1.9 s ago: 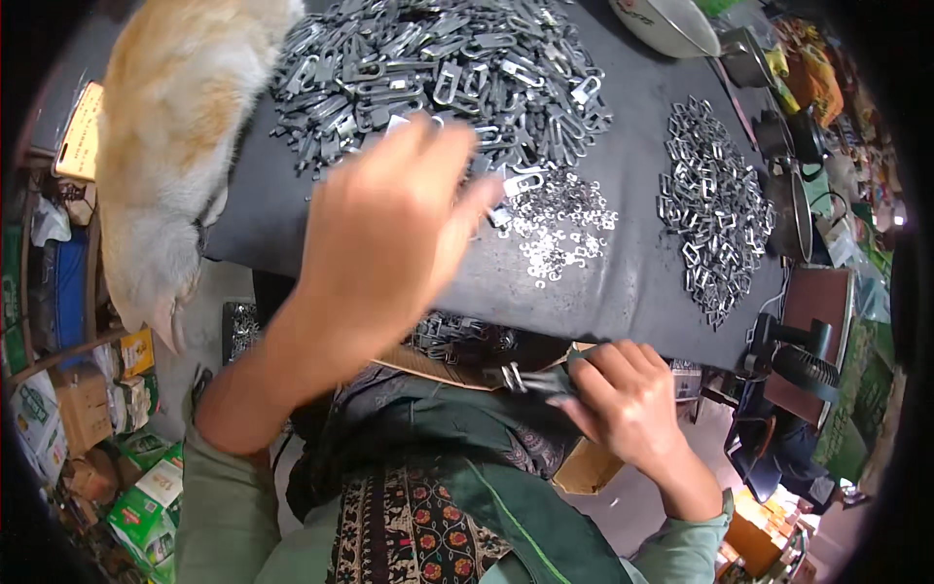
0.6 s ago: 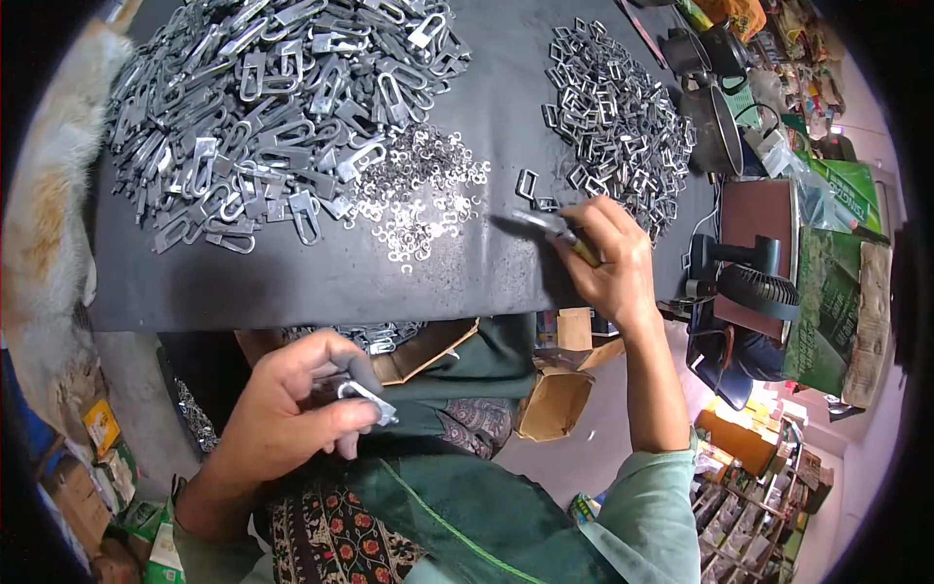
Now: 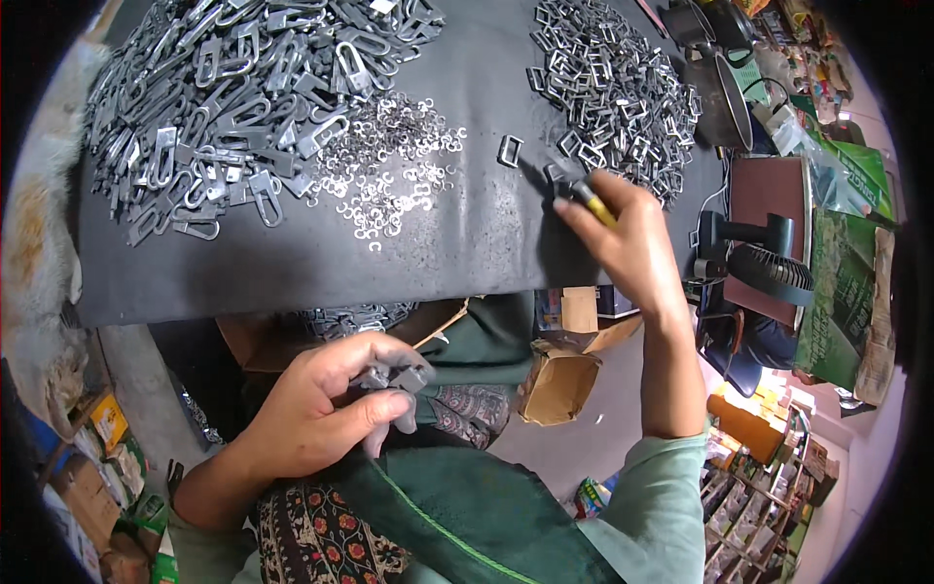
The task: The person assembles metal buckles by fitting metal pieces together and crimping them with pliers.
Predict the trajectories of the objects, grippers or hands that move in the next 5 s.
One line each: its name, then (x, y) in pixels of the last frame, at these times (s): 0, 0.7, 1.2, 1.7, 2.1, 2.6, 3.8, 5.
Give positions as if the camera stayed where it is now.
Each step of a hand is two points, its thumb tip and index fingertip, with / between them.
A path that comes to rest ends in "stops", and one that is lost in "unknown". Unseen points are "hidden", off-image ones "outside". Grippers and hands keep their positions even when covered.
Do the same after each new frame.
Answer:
yellow-handled needle-nose pliers: (581, 194) (479, 355) (457, 401) (495, 264) (492, 202) (481, 303) (551, 214) (488, 313)
slotted metal buckle body: (394, 380) (415, 368) (409, 393) (351, 363) (364, 371) (371, 336) hidden hidden
slotted metal buckle body: hidden hidden hidden hidden hidden hidden (334, 344) (396, 355)
rectangular metal ring: (555, 175) (443, 367) (445, 387) (384, 365) (394, 375) (403, 340) hidden hidden
rectangular metal ring: (509, 150) (509, 150) (509, 150) (509, 150) (509, 150) (509, 150) (509, 150) (438, 321)
left hand: (403, 394)/(419, 374) (424, 382)/(435, 366) (410, 408)/(418, 393) (348, 381)/(374, 351) (375, 387)/(385, 368) (381, 356)/(393, 339) (337, 356)/(348, 324) (395, 370)/(404, 358)
right hand: (567, 204)/(587, 208) (466, 377)/(475, 358) (460, 402)/(469, 384) (501, 306)/(533, 262) (509, 227)/(520, 187) (499, 318)/(516, 267) (514, 239)/(545, 222) (464, 333)/(472, 315)

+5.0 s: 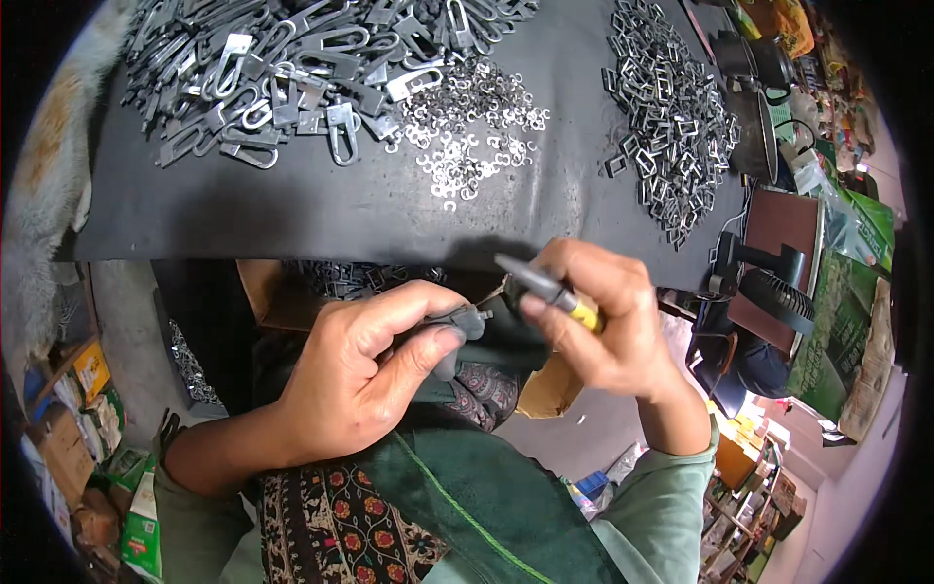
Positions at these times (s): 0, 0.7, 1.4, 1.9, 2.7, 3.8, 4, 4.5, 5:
yellow-handled needle-nose pliers: (555, 292) (505, 321) (563, 167) (537, 288) (526, 312) (628, 149) (610, 170) (545, 298) (554, 316)
slotted metal buckle body: (455, 323) (459, 340) (426, 351) (424, 308) hidden hidden hidden hidden hidden
slotted metal buckle body: hidden hidden hidden hidden hidden (313, 277) (375, 298) (447, 309) (460, 326)
rectangular metal ring: (515, 292) (482, 332) (461, 356) (455, 311) hidden hidden hidden hidden hidden
left hand: (455, 338)/(462, 327) (442, 336)/(454, 317) (432, 372)/(441, 346) (438, 324)/(450, 304) (378, 272)/(342, 184) (316, 300)/(345, 230) (380, 317)/(394, 275) (461, 328)/(468, 306) (468, 332)/(479, 321)
right hand: (528, 309)/(538, 292) (480, 358)/(499, 349) (581, 194)/(591, 154) (542, 312)/(559, 252) (538, 331)/(558, 289) (605, 167)/(634, 180) (612, 178)/(636, 185) (491, 321)/(505, 306) (505, 335)/(517, 316)

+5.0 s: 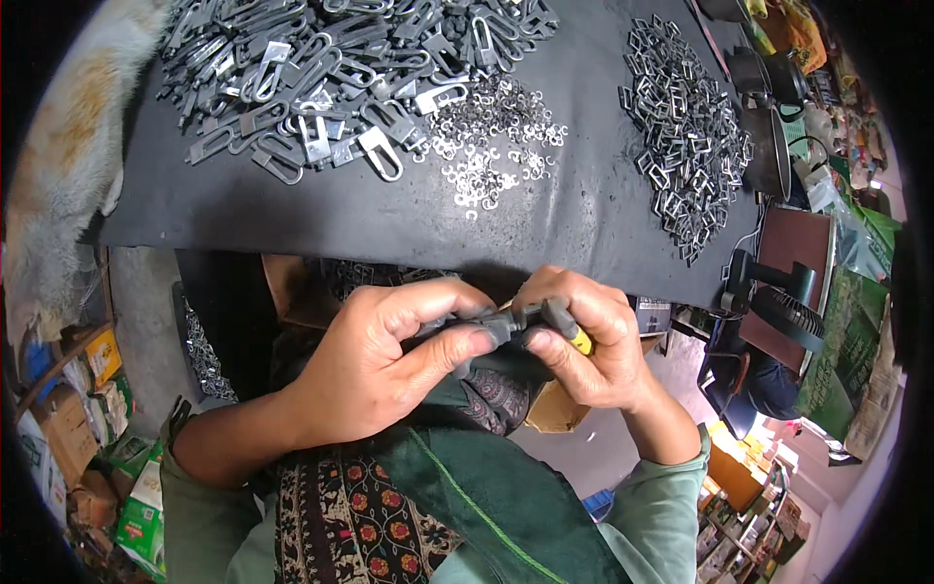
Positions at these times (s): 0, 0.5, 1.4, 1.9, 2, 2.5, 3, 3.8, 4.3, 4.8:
yellow-handled needle-nose pliers: (563, 321) (536, 313) (575, 210) (549, 303) (545, 301) (528, 319) (636, 157) (560, 299) (531, 360) (515, 321)
slotted metal buckle body: (474, 327) (485, 331) (445, 327) (457, 311) (453, 311) (411, 326) hidden hidden hidden hidden
slotted metal buckle body: hidden hidden hidden hidden hidden hidden (400, 317) (468, 321) (475, 349) (478, 346)
rectangular metal ring: (520, 321) (506, 322) (477, 328) (488, 315) (484, 315) (439, 338) hidden hidden hidden hidden
rectangular metal ring: hidden hidden hidden hidden hidden hidden hidden hidden (514, 342) (495, 342)
left hand: (482, 333)/(492, 324) (473, 339)/(477, 322) (455, 345)/(456, 319) (468, 329)/(478, 311) (464, 329)/(478, 311) (423, 362)/(437, 334) (393, 317)/(406, 312) (468, 333)/(478, 320) (466, 359)/(475, 362) (455, 364)/(474, 339)
right hand: (516, 338)/(528, 320) (496, 346)/(506, 339) (592, 234)/(616, 200) (549, 327)/(569, 274) (549, 325)/(569, 272) (550, 334)/(570, 303) (636, 174)/(652, 181) (537, 311)/(554, 294) (526, 369)/(536, 337) (485, 368)/(482, 366)

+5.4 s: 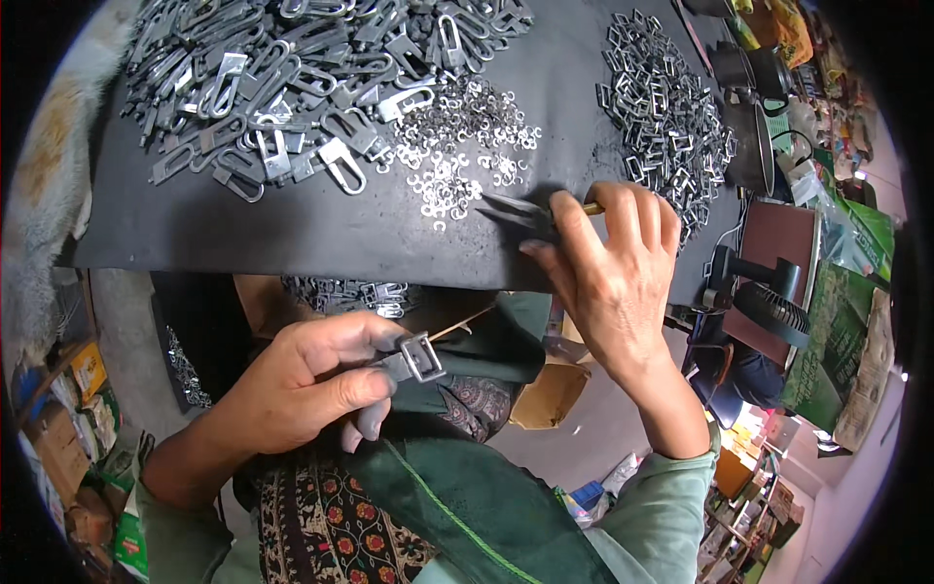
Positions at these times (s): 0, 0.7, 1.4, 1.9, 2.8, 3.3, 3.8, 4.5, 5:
yellow-handled needle-nose pliers: (540, 219) (523, 312) (499, 335) (495, 314) (589, 233) (521, 329) (541, 334) (510, 313) (548, 211)
slotted metal buckle body: (388, 365) (396, 339) (404, 343) hidden hidden hidden hidden hidden hidden
slotted metal buckle body: hidden hidden hidden hidden (251, 171) (440, 340) (457, 352) (455, 343) (402, 351)
rectangular metal ring: (420, 358) (427, 344) (436, 344) hidden hidden hidden hidden hidden hidden
rectangular metal ring: hidden hidden hidden hidden hidden (483, 327) (496, 333) (480, 329) (438, 343)
left hand: (390, 381)/(417, 360) (407, 358)/(417, 344) (416, 359)/(423, 337) (331, 148)/(360, 121) (228, 186)/(253, 148) (432, 355)/(444, 333) (453, 362)/(470, 352) (437, 346)/(450, 329) (395, 363)/(421, 337)
right hand: (539, 252)/(559, 204) (540, 333)/(556, 279) (509, 355)/(531, 306) (517, 335)/(534, 315) (605, 254)/(616, 245) (483, 347)/(502, 338) (503, 355)/(511, 343) (474, 365)/(495, 352) (552, 247)/(577, 207)

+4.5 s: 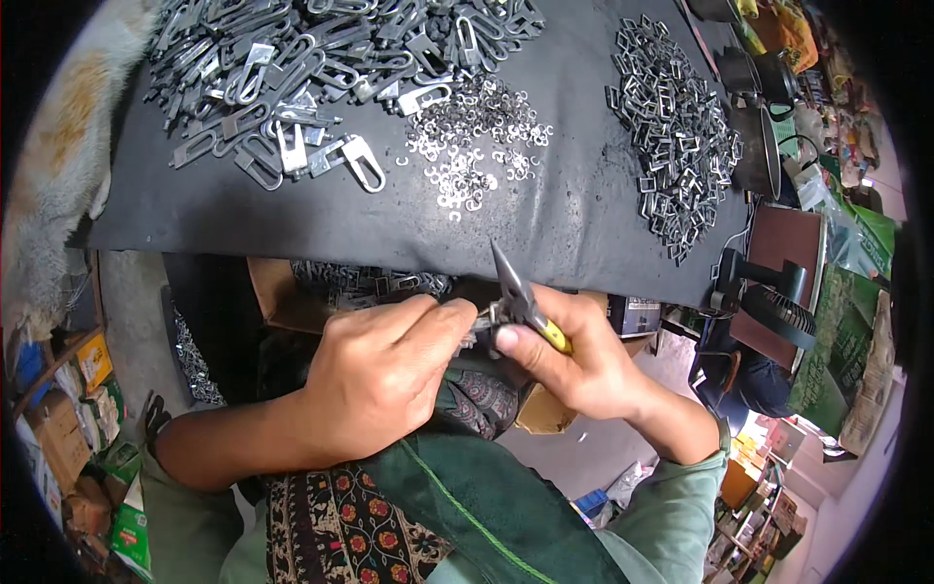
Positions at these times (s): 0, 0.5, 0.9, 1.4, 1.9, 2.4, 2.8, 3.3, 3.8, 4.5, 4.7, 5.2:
yellow-handled needle-nose pliers: (524, 304) (562, 206) (554, 185) (563, 207) (552, 303) (517, 340) (686, 211) (610, 247) (545, 332) (521, 252) (554, 192) (566, 219)
slotted metal buckle body: (470, 330) (418, 337) (410, 336) (422, 330) (450, 303) (398, 331) hidden hidden hidden hidden hidden hidden
slotted metal buckle body: hidden hidden hidden hidden hidden hidden (384, 334) (459, 324) (478, 332) (428, 339) (425, 359) (421, 323)
rectangular metal ring: (495, 318) (454, 330) (440, 349) (455, 333) (487, 310) (425, 348) hidden hidden hidden hidden hidden hidden
rectangular metal ring: hidden hidden hidden hidden hidden hidden hidden hidden (512, 329) (460, 335) (457, 366) (451, 325)
left hand: (453, 333)/(466, 316) (410, 348)/(437, 325) (415, 353)/(435, 332) (438, 349)/(444, 325) (468, 320)/(480, 303) (405, 351)/(423, 331) (382, 320)/(398, 300) (451, 334)/(465, 325) (481, 337)/(489, 334) (427, 349)/(451, 341) (436, 368)/(451, 348) (434, 339)/(435, 317)
right hand: (488, 354)/(508, 342) (566, 241)/(590, 202) (566, 210)/(582, 178) (581, 233)/(602, 203) (564, 333)/(588, 283) (537, 367)/(555, 324) (675, 216)/(687, 238) (610, 256)/(634, 253) (514, 344)/(530, 327) (523, 286)/(553, 253) (568, 224)/(580, 177) (573, 248)/(603, 220)

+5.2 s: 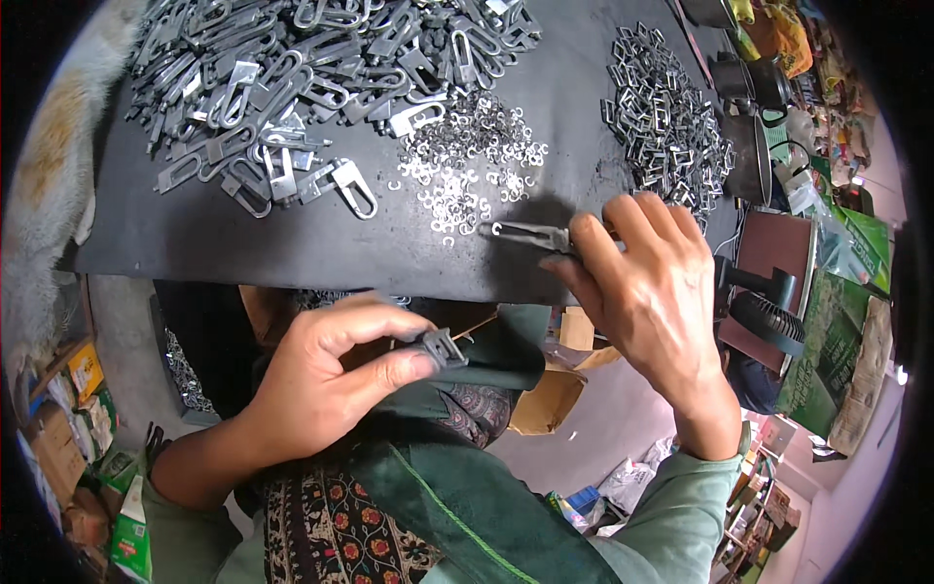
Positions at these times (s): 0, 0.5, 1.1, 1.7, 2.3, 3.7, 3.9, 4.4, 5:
yellow-handled needle-nose pliers: (558, 239) (531, 326) (512, 358) (658, 266) (601, 201) (437, 343) (427, 343) (408, 369) (432, 352)
slotted metal buckle body: (414, 347) (435, 339) (423, 362) hidden hidden hidden hidden hidden hidden
slotted metal buckle body: hidden hidden hidden (329, 188) (291, 203) (365, 353) (368, 360) (350, 373) (372, 373)
rectangular metal ring: (444, 349) (466, 343) (461, 363) hidden hidden hidden hidden hidden hidden
left hand: (428, 364)/(428, 340) (454, 356)/(460, 339) (415, 373)/(405, 325) (326, 201)/(318, 153) (308, 180)/(287, 140) (373, 339)/(384, 331) (385, 340)/(392, 339) (371, 353)/(388, 339) (389, 336)/(401, 326)
right hand: (564, 267)/(594, 242) (528, 349)/(552, 298) (517, 369)/(537, 325) (648, 270)/(657, 280) (608, 228)/(613, 227) (446, 373)/(475, 356) (440, 375)/(467, 357) (427, 393)/(458, 364) (445, 375)/(485, 346)

